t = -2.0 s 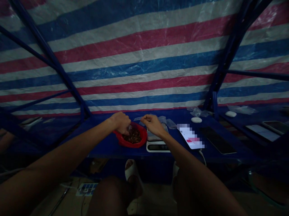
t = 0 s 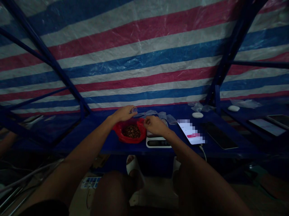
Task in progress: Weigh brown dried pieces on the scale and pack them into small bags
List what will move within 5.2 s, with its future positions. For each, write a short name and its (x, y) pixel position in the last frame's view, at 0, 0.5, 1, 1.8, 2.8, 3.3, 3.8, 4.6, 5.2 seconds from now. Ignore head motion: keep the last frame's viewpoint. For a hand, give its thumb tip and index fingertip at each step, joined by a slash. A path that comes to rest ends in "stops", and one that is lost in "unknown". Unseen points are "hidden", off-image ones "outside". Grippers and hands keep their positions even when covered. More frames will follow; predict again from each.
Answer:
red plastic bag of brown dried pieces: (131, 132) (132, 131) (130, 131) (125, 134) (127, 136) (125, 136) (126, 137) (128, 134) (129, 133)
small clear plastic bag: (134, 111) (140, 116) stops
left hand: (137, 113)/(136, 111) (148, 117)/(145, 106) (124, 128)/(122, 122) (113, 133)/(113, 127) (128, 143)/(129, 126) (133, 142)/(130, 126) (139, 138)/(136, 126) (133, 133)/(134, 130) (133, 131)/(135, 131)
right hand: (146, 125)/(145, 127) (147, 125)/(147, 126) (138, 131)/(135, 132) (144, 120)/(141, 120) (139, 140)/(134, 129) (131, 135)/(129, 131) (134, 131)/(132, 130) (135, 123)/(132, 123) (155, 119)/(152, 118)

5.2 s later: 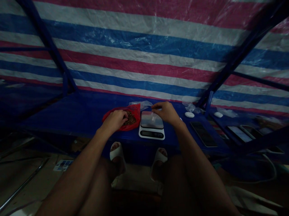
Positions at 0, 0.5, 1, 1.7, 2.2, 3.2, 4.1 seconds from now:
left hand: (126, 118)/(128, 119) (132, 115)/(135, 116) (134, 114)/(135, 115) (152, 111)/(155, 110) unknown
right hand: (153, 110)/(149, 109) (154, 112)/(150, 110) (154, 111)/(151, 111) (158, 105)/(156, 106) (159, 104)/(156, 106) (158, 105)/(156, 108) (162, 104)/(159, 108)

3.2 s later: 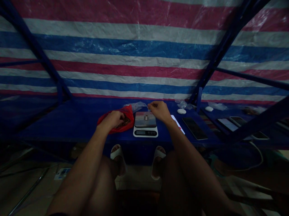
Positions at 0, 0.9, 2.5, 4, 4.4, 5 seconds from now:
left hand: (121, 121)/(125, 120) (147, 111)/(149, 111) (123, 123)/(126, 122) (117, 122)/(120, 122) (120, 120)/(123, 121) (121, 120)/(125, 120)
right hand: (149, 105)/(147, 108) (152, 104)/(151, 108) (169, 128)/(165, 129) (127, 118)/(124, 119) (129, 119)/(126, 120) (148, 112)/(145, 112)

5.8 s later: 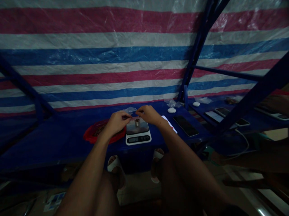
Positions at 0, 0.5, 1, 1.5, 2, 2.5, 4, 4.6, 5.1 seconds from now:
left hand: (131, 118)/(133, 119) (137, 120)/(141, 121) (136, 120)/(138, 119) (138, 119)/(140, 117) (138, 117)/(140, 115) (116, 132)/(118, 130) (119, 128)/(120, 129) (129, 118)/(129, 117) (135, 117)/(138, 115)
right hand: (136, 114)/(136, 117) (142, 110)/(140, 112) (138, 116)/(134, 115) (140, 114)/(136, 114) (140, 116)/(136, 116) (139, 115)/(137, 116) (139, 116)/(135, 117) (129, 120)/(127, 117) (138, 119)/(136, 120)

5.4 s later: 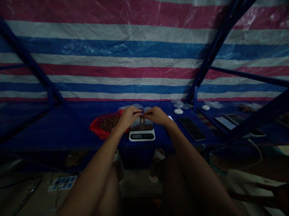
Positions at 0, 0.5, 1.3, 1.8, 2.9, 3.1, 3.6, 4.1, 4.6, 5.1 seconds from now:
left hand: (142, 114)/(144, 112) (143, 115)/(145, 114) (141, 114)/(144, 113) (119, 127)/(121, 126) (141, 111)/(141, 108) (144, 109)/(143, 107) (144, 113)/(143, 112) (143, 114)/(144, 114) (141, 113)/(145, 110) (140, 111)/(143, 108)
right hand: (145, 116)/(142, 118) (146, 114)/(143, 115) (146, 114)/(144, 115) (145, 114)/(142, 117) (140, 109)/(139, 109) (142, 110)/(143, 108) (143, 116)/(143, 114) (145, 114)/(143, 113) (145, 112)/(144, 113) (149, 124)/(147, 125)

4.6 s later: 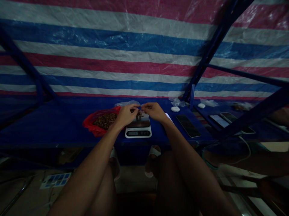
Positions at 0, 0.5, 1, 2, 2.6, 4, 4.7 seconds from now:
small clear plastic bag: (121, 105) (121, 105) (121, 105) (121, 105) (121, 105) (125, 112) (128, 111)
left hand: (138, 109)/(141, 107) (136, 108)/(140, 105) (135, 105)/(136, 101) (135, 104)/(136, 100) (127, 103)/(128, 99) (131, 121)/(131, 111) (135, 118)/(136, 109)
right hand: (142, 109)/(140, 110) (146, 121)/(143, 122) (142, 111)/(140, 113) (139, 108)/(141, 106) (139, 113)/(139, 114) (138, 119)/(138, 114) (136, 116)/(133, 110)

